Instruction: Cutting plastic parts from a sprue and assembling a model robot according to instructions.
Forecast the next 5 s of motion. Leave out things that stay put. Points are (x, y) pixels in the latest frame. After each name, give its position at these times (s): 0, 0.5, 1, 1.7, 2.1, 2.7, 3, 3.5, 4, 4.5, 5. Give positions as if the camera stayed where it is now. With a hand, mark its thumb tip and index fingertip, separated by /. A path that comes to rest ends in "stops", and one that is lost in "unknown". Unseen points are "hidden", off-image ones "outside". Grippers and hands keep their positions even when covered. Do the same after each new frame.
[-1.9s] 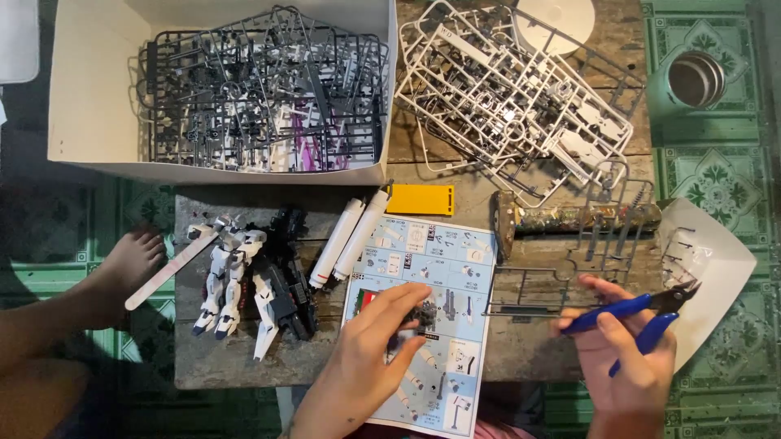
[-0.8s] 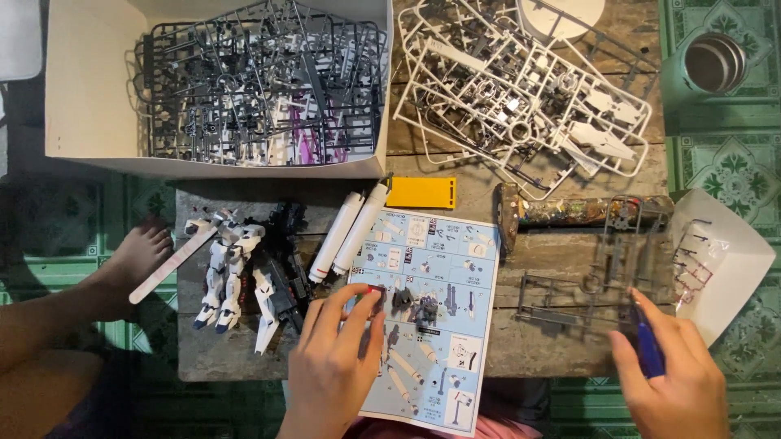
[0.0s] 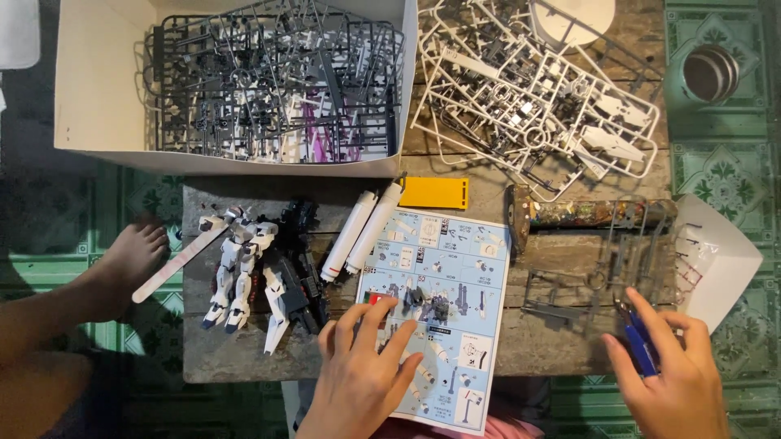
blue-handled nippers: (636, 338) (657, 355) (730, 382) (675, 231) (654, 159) (702, 161) (709, 251) (527, 357) (526, 338) (519, 339) (504, 339)
dark gray sprue: (604, 273) (609, 278) (653, 282) (314, 218) (277, 117) (300, 74) (286, 76) stops
white sprue with armor pieces: (545, 107) (545, 107) (545, 107) (545, 107) (548, 104) (559, 104) (542, 115) (362, 275) (370, 286) (371, 310) (371, 300)
left hand: (414, 358)/(411, 327) (415, 347)/(412, 319) (429, 333)/(424, 320) (333, 256)/(328, 223) (296, 181)/(247, 113) (298, 151)/(262, 105) (330, 205)/(301, 150) (433, 286)/(417, 258) (448, 306)/(442, 279) (454, 316)/(448, 298) (449, 319)/(441, 288)
right hand: (608, 345)/(629, 291) (629, 355)/(640, 302) (699, 350)/(691, 331) (632, 230)/(651, 199) (621, 174)/(645, 131) (639, 186)/(675, 155) (619, 246)/(687, 188) (482, 382)/(507, 332) (511, 351)/(503, 350) (505, 353)/(489, 338) (492, 360)/(489, 339)

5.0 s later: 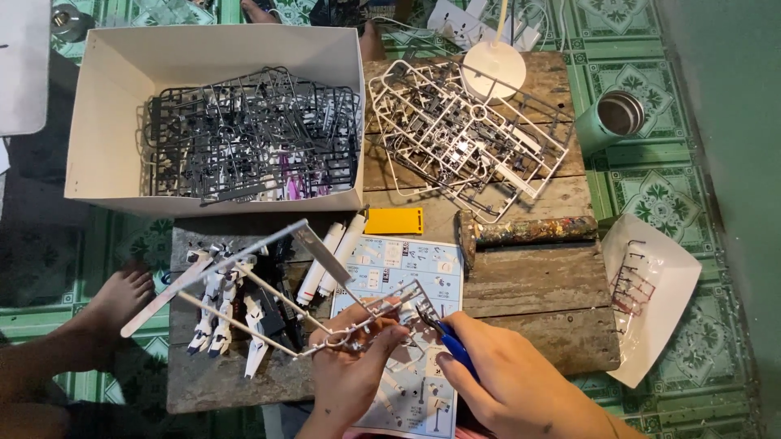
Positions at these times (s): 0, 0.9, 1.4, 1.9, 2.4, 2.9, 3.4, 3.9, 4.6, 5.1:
blue-handled nippers: (450, 341) (454, 371) (434, 354) (436, 360) (418, 370) (417, 362) (409, 360) (413, 360) (475, 331) (490, 331)
white sprue with armor pieces: (336, 317) (326, 308) (335, 332) (328, 336) (323, 301) (323, 308) (322, 297) (321, 313) (333, 301) (357, 293)
small white plastic part: hidden hidden hidden hidden hidden (398, 312) (381, 303) (386, 313) (390, 303) (412, 304)
left hand: (403, 328)/(396, 302) (397, 318)/(392, 293) (396, 321)/(402, 300) (396, 326)/(400, 303) (377, 315)/(374, 286) (389, 321)/(385, 301) (374, 310)/(369, 285) (382, 322)/(368, 297) (383, 308)/(394, 293) (407, 307)/(414, 281)
right hand: (439, 360)/(440, 344) (471, 374)/(424, 402) (444, 342)/(411, 395) (445, 344)/(443, 395) (432, 360)/(388, 403) (429, 348)/(389, 386) (417, 349)/(376, 372) (421, 350)/(400, 382) (437, 341)/(438, 316) (448, 337)/(450, 313)

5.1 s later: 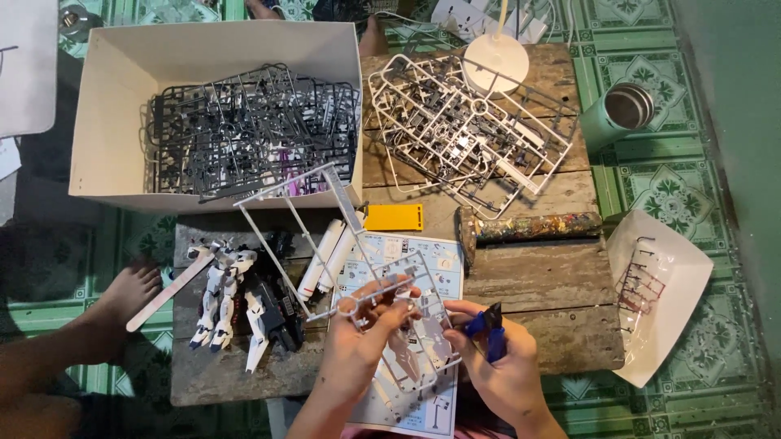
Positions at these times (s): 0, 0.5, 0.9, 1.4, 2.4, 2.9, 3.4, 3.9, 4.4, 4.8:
blue-handled nippers: (489, 329) (623, 308) (683, 309) (733, 332) (604, 153) (677, 258) (661, 294) (445, 352) (430, 351) (432, 348)
white sprue with armor pieces: (354, 290) (525, 226) (596, 217) (632, 245) (471, 141) stops
nearly empty white sprue: (470, 134) (470, 134) (470, 134) (471, 133) (422, 208) (449, 242) (445, 264) (415, 256) (427, 290) (432, 294)
small white plastic part: (410, 301) (412, 262) hidden hidden hidden hidden hidden hidden hidden hidden
left hand: (404, 305)/(413, 279) (419, 291)/(413, 262) (391, 237)/(424, 199) (407, 132)/(456, 94) (355, 281)/(379, 194) (394, 305)/(378, 263) (397, 318)/(394, 294) (392, 316)/(372, 327) (393, 334)/(384, 317) (398, 334)/(388, 313)
right hand: (447, 335)/(449, 311) (569, 293)/(579, 278) (636, 292)/(647, 281) (683, 315)/(695, 300) (599, 144)/(592, 137) (621, 259)/(644, 259) (602, 290)/(614, 282) (445, 383)/(428, 393) (434, 378)/(406, 385) (432, 363)/(420, 392)

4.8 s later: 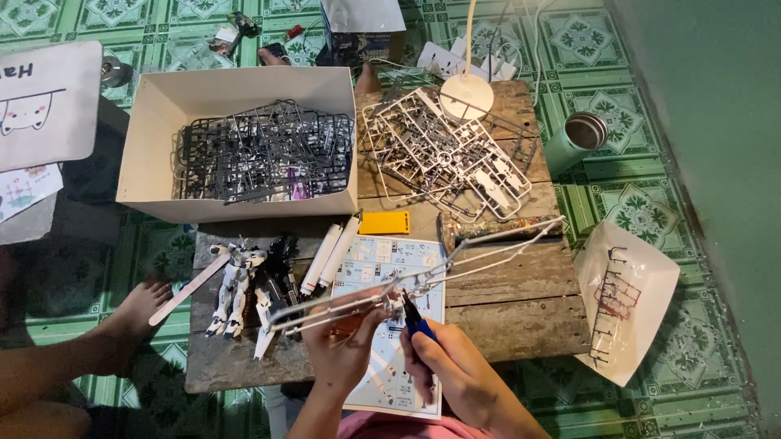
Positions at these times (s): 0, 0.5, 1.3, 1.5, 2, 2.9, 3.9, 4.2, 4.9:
blue-handled nippers: (416, 326) (403, 343) (411, 350) (411, 348) (400, 348) (491, 298) (475, 293) stops
nearly empty white sprue: (415, 278) (413, 280) (413, 294) (413, 294) (391, 264) (368, 253) (422, 276) (422, 275) (411, 300)
small white plastic part: (393, 305) (394, 301) (388, 294) (387, 293) (383, 289) (358, 294) (383, 320) (389, 319) (381, 308)
left hand: (386, 310)/(377, 292) (383, 305)/(379, 280) (355, 347)/(390, 289) (356, 347)/(393, 289) (377, 297)/(369, 268) (349, 296)/(357, 277) (367, 323)/(396, 312) (385, 319)/(401, 305) (380, 309)/(390, 300)
right hand: (413, 330)/(405, 359) (403, 349)/(373, 370) (416, 344)/(380, 371) (413, 343)/(388, 367) (413, 347)/(370, 376) (487, 310)/(501, 274) (531, 287)/(504, 275) (528, 286)/(503, 271) (512, 295)/(487, 292)

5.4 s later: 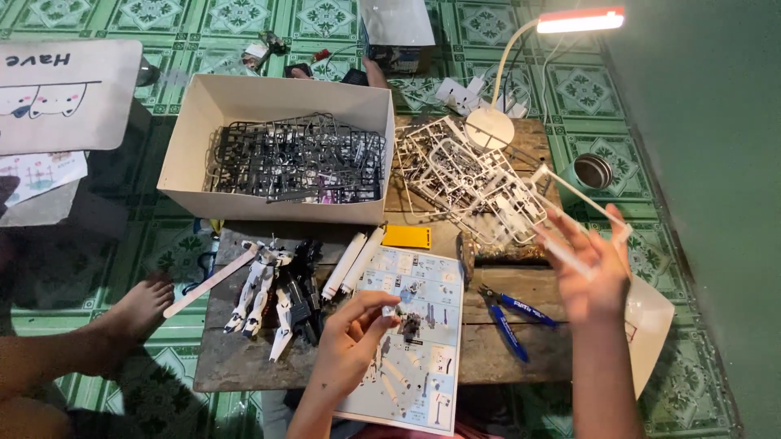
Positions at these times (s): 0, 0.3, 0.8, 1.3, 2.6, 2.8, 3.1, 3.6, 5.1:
blue-handled nippers: (505, 312) (505, 312) (505, 312) (500, 312) (473, 356) (485, 361) (514, 343) (473, 361) (497, 329)
nearly empty white sprue: (574, 226) (517, 171) (483, 165) (466, 174) stops
small white plastic part: (392, 312) (395, 311) (406, 314) (404, 324) (437, 348) (443, 349) (435, 345) (441, 349) hidden
left hand: (392, 317)/(400, 304) (395, 317)/(403, 299) (401, 316)/(412, 305) (409, 333)/(410, 323) (442, 355)/(441, 337) (447, 358)/(445, 339) (447, 363)/(440, 335) (443, 359)/(448, 334) (399, 323)/(397, 310)
right hand: (592, 235)/(605, 208) (544, 176)/(573, 150) (533, 168)/(563, 148) (488, 338)/(505, 289) (456, 360)/(461, 329) (468, 360)/(469, 340) (511, 358)/(495, 343) (459, 370)/(462, 334) (480, 335)/(485, 319)

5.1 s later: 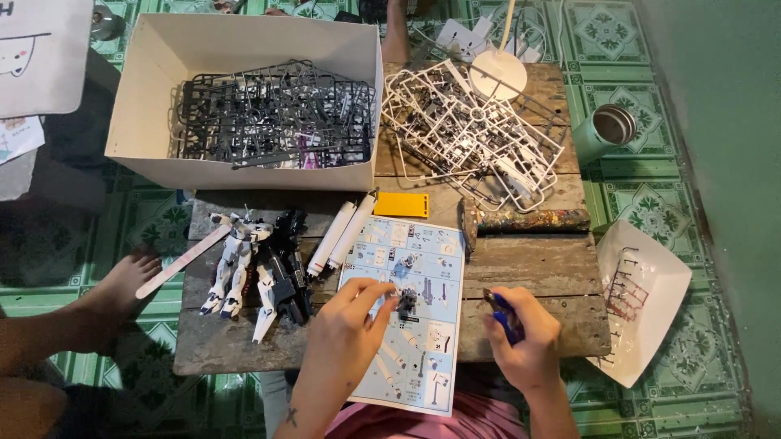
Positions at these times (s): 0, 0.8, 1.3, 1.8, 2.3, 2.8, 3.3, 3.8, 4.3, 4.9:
blue-handled nippers: (505, 317) (477, 311) (484, 329) (483, 332) (513, 335) (481, 346) (474, 346) (478, 345) (508, 293) (516, 268)
small white plastic part: (395, 293) (431, 286) (453, 317) (454, 324) (442, 324) (433, 327) (438, 336) (442, 332) (373, 286) (352, 297)
left hand: (394, 305)/(392, 290) (435, 299)/(436, 273) (452, 333)/(458, 306) (454, 335)/(461, 314) (454, 341)/(439, 324) (445, 342)/(449, 315) (452, 352)/(449, 327) (459, 347)/(450, 322) (378, 301)/(374, 276) (361, 308)/(354, 290)
right hand: (485, 317)/(491, 299) (465, 314)/(471, 282) (470, 333)/(473, 297) (466, 333)/(470, 306) (498, 333)/(492, 311) (464, 346)/(469, 314) (458, 350)/(465, 313) (456, 345)/(466, 314) (506, 302)/(507, 265) (438, 310)/(449, 282)

